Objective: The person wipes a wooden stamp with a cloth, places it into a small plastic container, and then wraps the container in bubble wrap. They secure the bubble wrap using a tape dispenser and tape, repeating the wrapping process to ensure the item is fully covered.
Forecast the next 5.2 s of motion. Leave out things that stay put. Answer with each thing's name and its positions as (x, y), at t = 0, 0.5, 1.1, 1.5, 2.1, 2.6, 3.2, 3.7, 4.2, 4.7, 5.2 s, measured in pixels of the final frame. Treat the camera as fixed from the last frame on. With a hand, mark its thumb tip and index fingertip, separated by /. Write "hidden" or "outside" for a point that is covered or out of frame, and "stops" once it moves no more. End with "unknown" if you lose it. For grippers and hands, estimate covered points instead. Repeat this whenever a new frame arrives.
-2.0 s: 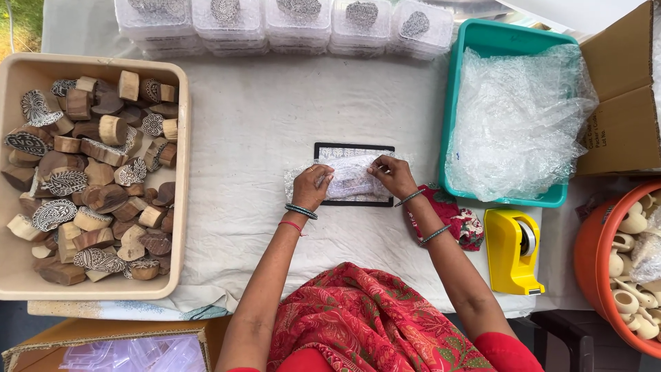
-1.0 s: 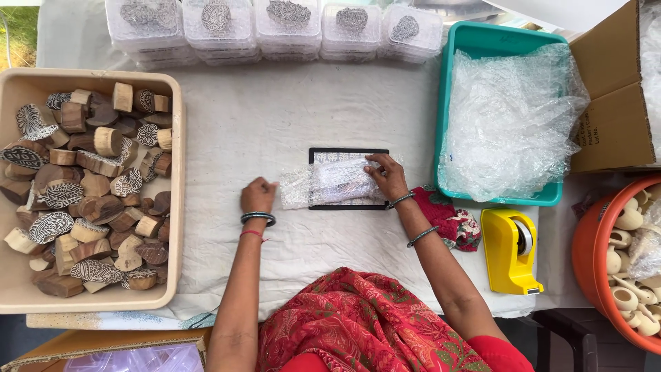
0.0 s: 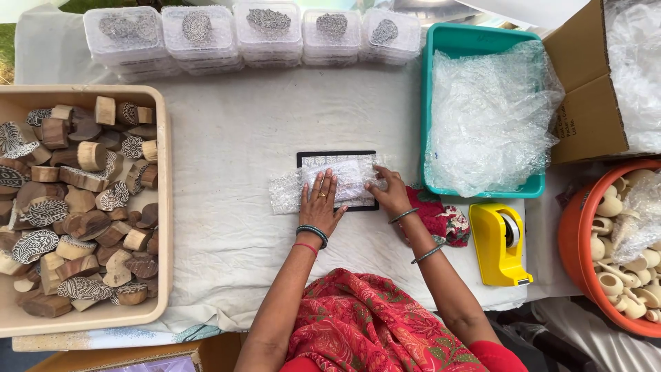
piece of clear tape: hidden hidden hidden hidden hidden hidden hidden (518, 251) (523, 253) (523, 281) (520, 277)
left hand: (347, 206)/(334, 175) (345, 206)/(334, 175) (345, 207)/(335, 175) (332, 205)/(316, 175) (341, 204)/(329, 177) (338, 206)/(323, 178) (332, 204)/(322, 174) (340, 203)/(329, 172) (338, 203)/(329, 172) (336, 203)/(327, 171) (331, 202)/(322, 170)
right hand: (367, 185)/(374, 167) (374, 172)/(381, 157) (348, 188)/(349, 166) (337, 197)/(340, 171) (336, 196)/(337, 170) (334, 199)/(349, 166) (361, 197)/(374, 168) (525, 253)/(522, 253) (530, 255)/(527, 257) (521, 284)/(519, 287) (519, 278)/(522, 282)

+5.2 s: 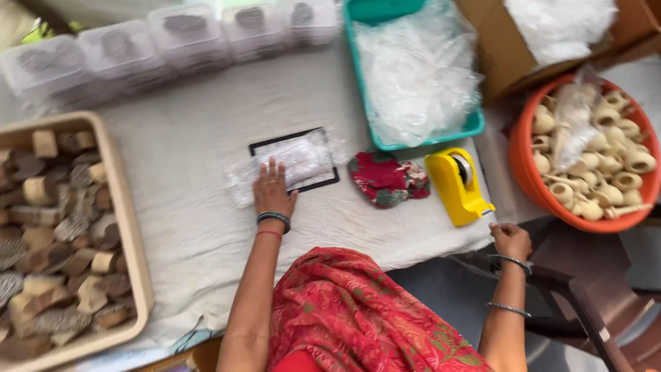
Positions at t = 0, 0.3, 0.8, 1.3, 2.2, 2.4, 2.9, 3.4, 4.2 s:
piece of clear tape: (492, 222) (357, 172) (295, 160) (292, 161) hidden hidden hidden hidden hidden
right hand: (491, 223)/(495, 226) (363, 174)/(364, 176) (292, 156)/(300, 158) (289, 160)/(309, 157) (336, 157)/(339, 149) (341, 161)/(345, 150) (324, 154)/(316, 144) (334, 175)/(327, 161) (328, 163)/(336, 138)

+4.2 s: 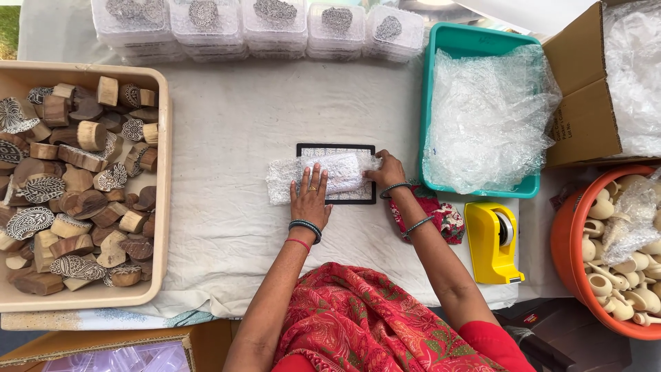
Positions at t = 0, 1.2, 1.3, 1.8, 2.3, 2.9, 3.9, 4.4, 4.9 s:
left hand: (330, 205)/(324, 170) (322, 193)/(332, 164) (320, 193)/(336, 164) (332, 200)/(338, 166) (342, 203)/(340, 166) (353, 201)/(349, 166) (335, 188)/(335, 164) (345, 189)/(334, 168) (331, 180)/(332, 169)
right hand: (364, 176)/(379, 153) (330, 190)/(334, 166) (330, 191)/(336, 166) (357, 178)/(368, 156) (354, 162)/(364, 155) (357, 166)/(356, 157) (378, 167)/(376, 156) (346, 177)/(347, 169) (340, 179)/(337, 162)

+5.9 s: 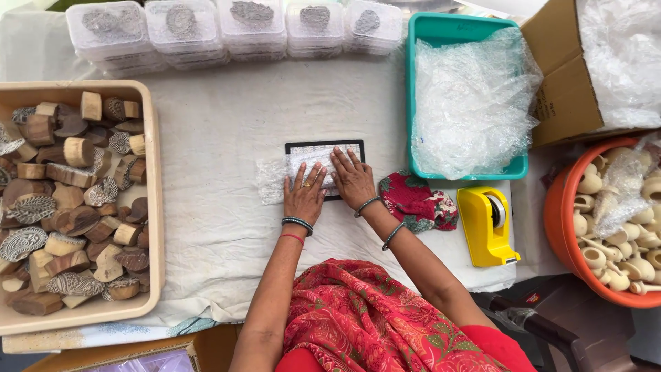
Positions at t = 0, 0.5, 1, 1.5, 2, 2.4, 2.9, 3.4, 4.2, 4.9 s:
piece of clear tape: hidden (515, 223) (515, 235) (522, 262) (517, 257) (343, 169) (326, 161) (331, 165) hidden hidden
left hand: (324, 191)/(325, 169) (333, 176)/(334, 165) (330, 172)/(330, 166) (328, 172)/(329, 165) (325, 177)/(324, 170) (327, 181)/(326, 174) stops
right hand: (333, 174)/(332, 154) (520, 228)/(522, 227) (520, 241)/(518, 241) (520, 261)/(518, 265) (514, 260)/(515, 260) (345, 165)/(348, 166) (326, 161)/(331, 161) (332, 165)/(353, 147) (342, 191)/(332, 174) (530, 247)/(533, 247)

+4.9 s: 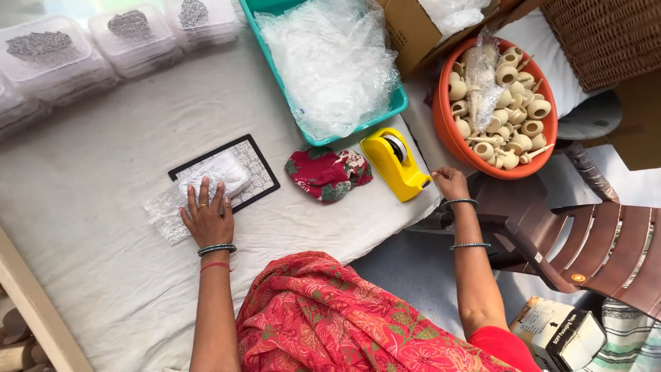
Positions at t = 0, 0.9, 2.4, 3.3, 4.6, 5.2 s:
piece of clear tape: (429, 176) (431, 189) (222, 184) hidden hidden hidden
left hand: (228, 200)/(223, 183) (226, 202)/(222, 181) (225, 216)/(224, 194) (177, 232)/(147, 230) (167, 216)/(162, 218) (185, 219)/(184, 212)
right hand: (435, 173)/(437, 171) (430, 190)/(430, 195) (227, 190)/(225, 179) (220, 186)/(218, 170) (198, 235)/(175, 202) (196, 214)/(182, 203)

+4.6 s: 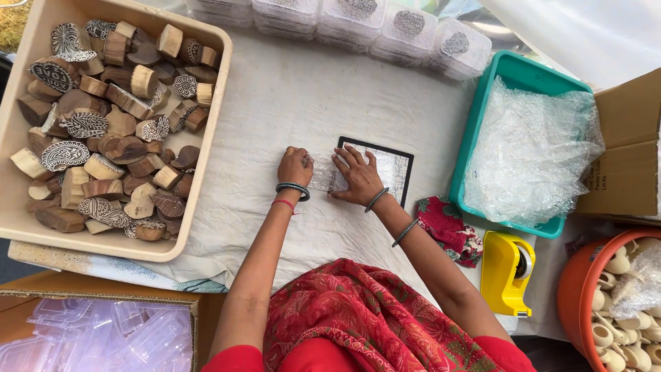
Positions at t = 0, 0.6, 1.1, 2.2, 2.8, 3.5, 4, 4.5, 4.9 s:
bubble wrap sheet around small plastic container: (353, 170) (354, 170) (360, 169) (369, 174) stops
left hand: (311, 161)/(307, 159) (317, 171)/(318, 165) (329, 163)/(324, 157) (345, 147)/(347, 164) (343, 183)/(341, 160) (349, 192)/(353, 164) (355, 198)/(355, 165) stops
right hand: (329, 193)/(334, 157) (336, 177)/(335, 161) (337, 177)/(337, 174) (358, 184)/(361, 159) (358, 187)/(354, 169) (390, 184)/(391, 176) (388, 187)/(388, 175) (366, 173)/(366, 165) (433, 139)/(435, 138)

